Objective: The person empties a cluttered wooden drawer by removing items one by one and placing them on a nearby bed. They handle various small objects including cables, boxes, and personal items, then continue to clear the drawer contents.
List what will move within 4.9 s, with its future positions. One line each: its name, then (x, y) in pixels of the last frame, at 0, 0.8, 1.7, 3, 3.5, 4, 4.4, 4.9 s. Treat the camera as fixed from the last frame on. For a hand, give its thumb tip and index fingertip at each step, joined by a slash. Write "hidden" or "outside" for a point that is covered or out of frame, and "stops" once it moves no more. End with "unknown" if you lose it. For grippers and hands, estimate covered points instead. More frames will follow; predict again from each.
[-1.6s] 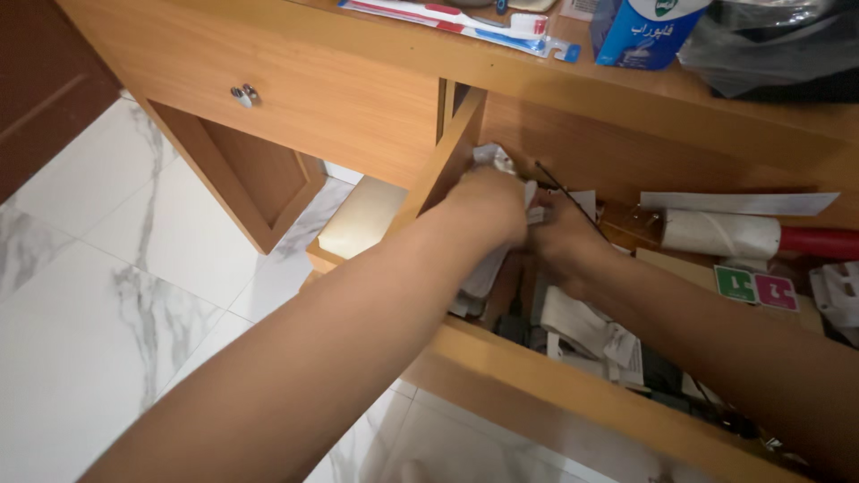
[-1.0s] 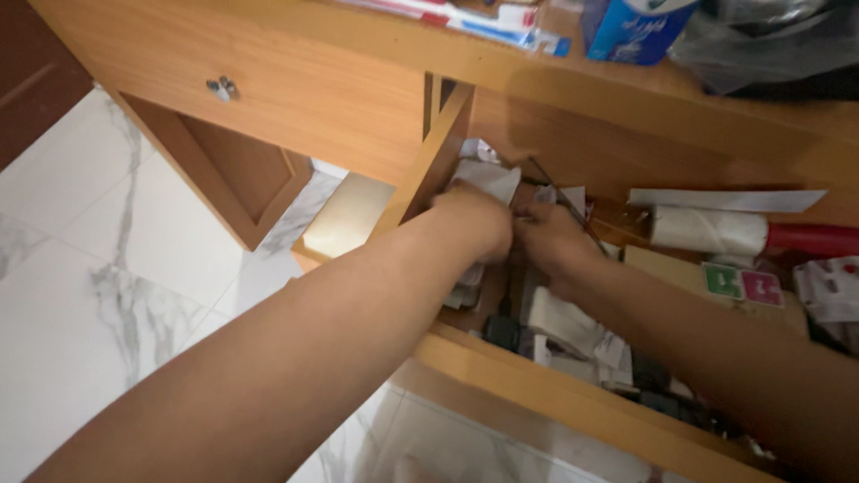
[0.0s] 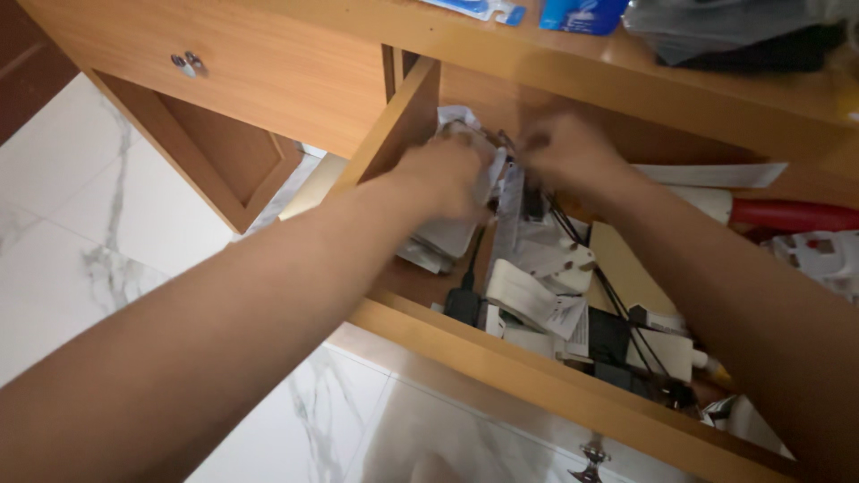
stack of flat grey packets: (450, 231) (428, 145) (423, 238) (418, 234) (406, 244) (392, 250) stops
bunch of black cable ties: (607, 288) (607, 288) (607, 288) (607, 288) (607, 288) (604, 269) (611, 247) (553, 159)
left hand: (481, 227)/(479, 168) (464, 214)/(464, 178) (466, 208)/(453, 149) (480, 201)/(456, 136) (488, 195)/(480, 141) (496, 195)/(506, 163) (494, 205)/(500, 183) (524, 132)/(521, 158)
right hand: (521, 160)/(519, 161) (490, 173)/(492, 163) (493, 170)/(487, 136) (500, 180)/(513, 149) (548, 204)/(560, 194) (570, 206)/(580, 213) (581, 208)/(588, 210) (540, 150)/(526, 152)

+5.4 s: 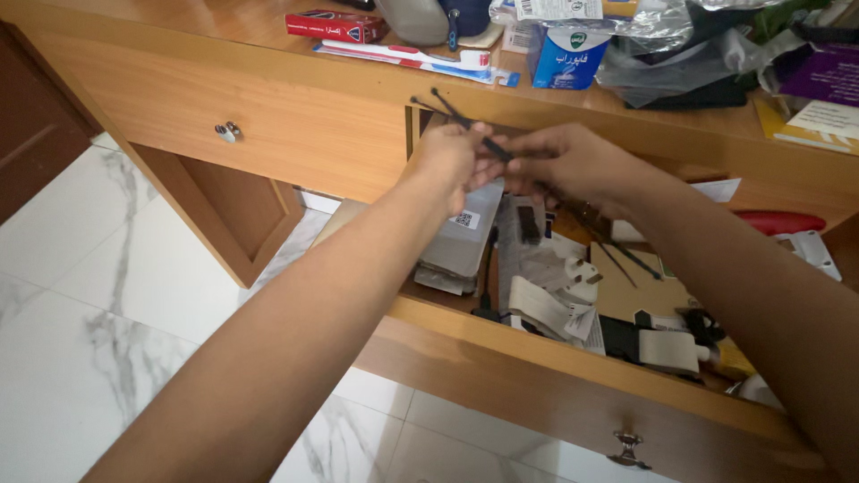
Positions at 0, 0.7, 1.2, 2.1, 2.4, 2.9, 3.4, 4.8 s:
bunch of black cable ties: (537, 181) (532, 205) (458, 145) (446, 128) (472, 137) (458, 142) (455, 153) hidden
Sensodyne toothbrush pack: (507, 248) (507, 248) (507, 248) (507, 248) (507, 248) (507, 248) (507, 248) (506, 223)
left hand: (480, 128)/(487, 134) (467, 137)/(470, 144) (476, 197)/(471, 185) (463, 176)/(467, 167) (467, 182)/(474, 176) (469, 195)/(475, 184) (487, 218)/(495, 206) (479, 207)/(480, 199)
right hand: (516, 169)/(502, 165) (535, 221)/(543, 231) (473, 223)/(471, 226) (443, 213)/(453, 199) (471, 185)/(479, 172) (471, 190)/(460, 165) (517, 193)/(524, 193) (506, 194)/(507, 185)

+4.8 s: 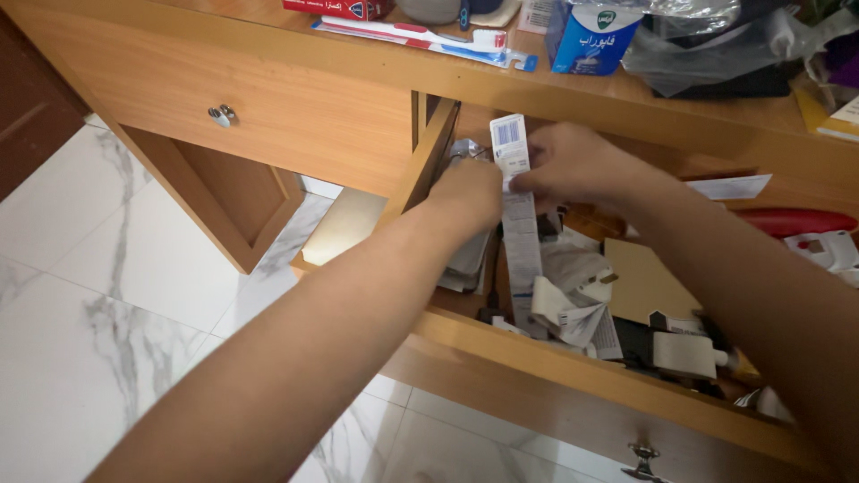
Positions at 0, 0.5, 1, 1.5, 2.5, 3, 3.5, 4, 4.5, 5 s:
Sensodyne toothbrush pack: (519, 221) (496, 150) (456, 223) (477, 196) (422, 225) stops
Sensodyne toothbrush pack: (423, 40) (423, 40) (423, 40) (423, 40) (376, 26) (404, 39) (397, 33) (455, 126) (453, 140) (459, 184)
left hand: (487, 199)/(488, 190) (476, 141)/(480, 136) (468, 120)/(465, 125) (462, 197)/(472, 178) (439, 61)/(429, 45) (405, 60)/(370, 27) outside/(291, 6) outside/(411, 74) (454, 8)/(424, 70) (500, 144)/(474, 152)
right hand: (517, 187)/(517, 176) (501, 151)/(488, 101) (485, 218)/(461, 215) (472, 250)/(439, 241) (454, 70)/(445, 31) (477, 66)/(461, 43) (463, 84)/(465, 63) (483, 158)/(481, 131) (488, 156)/(480, 134) (506, 175)/(490, 167)

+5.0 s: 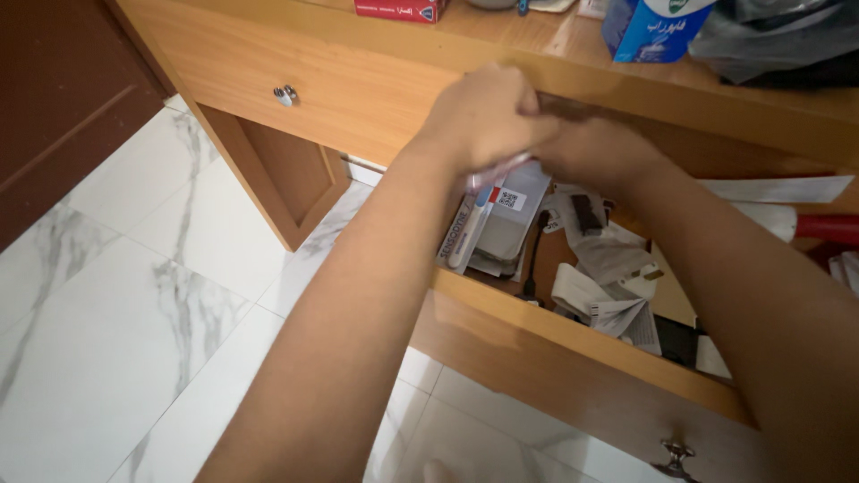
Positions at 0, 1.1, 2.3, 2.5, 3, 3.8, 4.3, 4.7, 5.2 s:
Sensodyne toothbrush pack: (502, 170) (494, 219) (477, 235) stops
red Panadol box: (399, 8) (399, 8) (422, 28) (469, 23) (512, 81) (533, 168) (530, 170) stops
left hand: (547, 132)/(520, 138) (513, 65)/(497, 73) (416, 24)/(438, 29) (458, 25)/(477, 44) (479, 51)/(498, 82) (501, 191)/(504, 186) (506, 168)/(517, 146) (516, 125)/(524, 120) (540, 91)/(536, 90)
right hand: (552, 162)/(535, 153) (511, 152)/(500, 143) (454, 83)/(431, 35) (487, 76)/(477, 44) (511, 147)/(463, 48) (534, 210)/(509, 151) (518, 206)/(502, 158) (525, 146)/(499, 108) (567, 94)/(551, 93)

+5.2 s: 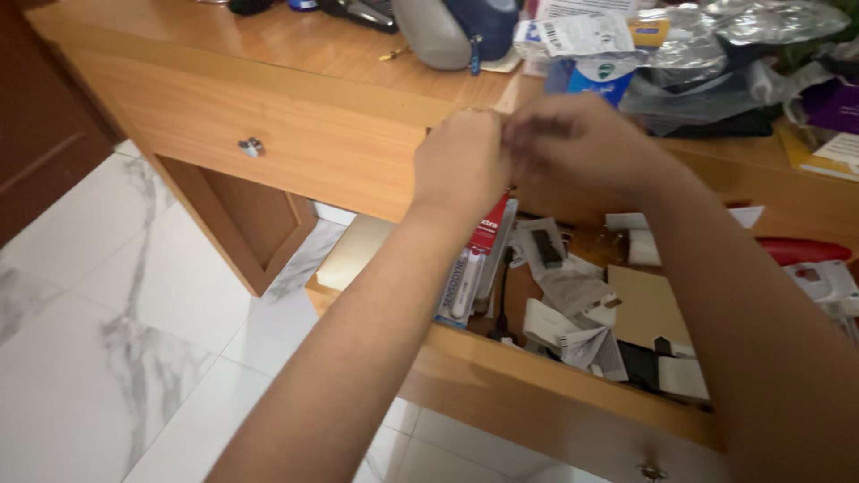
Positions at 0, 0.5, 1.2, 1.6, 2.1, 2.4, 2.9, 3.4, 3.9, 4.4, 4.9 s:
red Panadol box: (490, 224) (490, 224) (490, 224) (490, 224) (490, 224) (490, 224) (490, 224) (490, 224) (472, 231) (455, 182) (470, 212)
white strap with black band: (548, 323) (548, 323) (548, 323) (548, 323) (541, 325) (552, 315) (609, 266) (574, 236) (525, 258) (514, 277) (514, 290)
small plastic pouch with black item: (545, 251) (545, 251) (518, 275) (536, 288) (515, 303) (509, 304) (506, 287) (509, 287) hidden hidden hidden
left hand: (499, 142)/(495, 142) (580, 178)/(579, 169) (515, 246)/(517, 244) (524, 273)/(530, 269) (517, 287)/(523, 283) (514, 286)/(522, 280) (518, 274)/(526, 268) (532, 177)/(535, 203) (517, 199)/(516, 216) (523, 266)/(521, 246) (510, 286)/(521, 246)
right hand: (521, 145)/(508, 144) (568, 254)/(545, 236) (521, 257)/(530, 238) (577, 276)/(577, 261) (568, 365)/(535, 318) (569, 345)/(550, 330) (589, 243)/(563, 232) (564, 182)/(548, 170) (536, 218)/(526, 214) (529, 253)/(535, 230) (542, 310)/(531, 280)

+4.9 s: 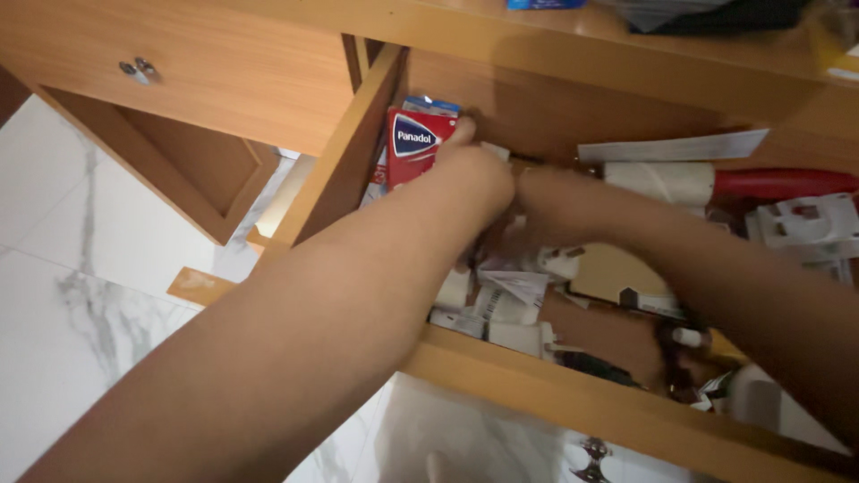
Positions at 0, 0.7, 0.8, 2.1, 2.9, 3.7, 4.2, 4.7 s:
red Panadol box: (419, 148) (448, 196) (474, 216) (447, 172) (448, 178) (454, 177) (458, 177) (483, 166)
folded paper leaflet: (514, 286) (526, 193) (521, 189) (481, 184) (463, 203) (448, 206) (455, 209) (506, 237)
left hand: (465, 234)/(481, 186) (437, 216)/(451, 165) (463, 154)/(459, 112) (484, 74)/(477, 10) (498, 80)/(494, 5) unknown
right hand: (501, 261)/(491, 226) (511, 176)/(499, 167) (515, 171)/(500, 163) (450, 134)/(453, 135) (470, 144)/(447, 141) (415, 147)/(422, 156) (420, 148)/(430, 148) (474, 160)/(472, 145)

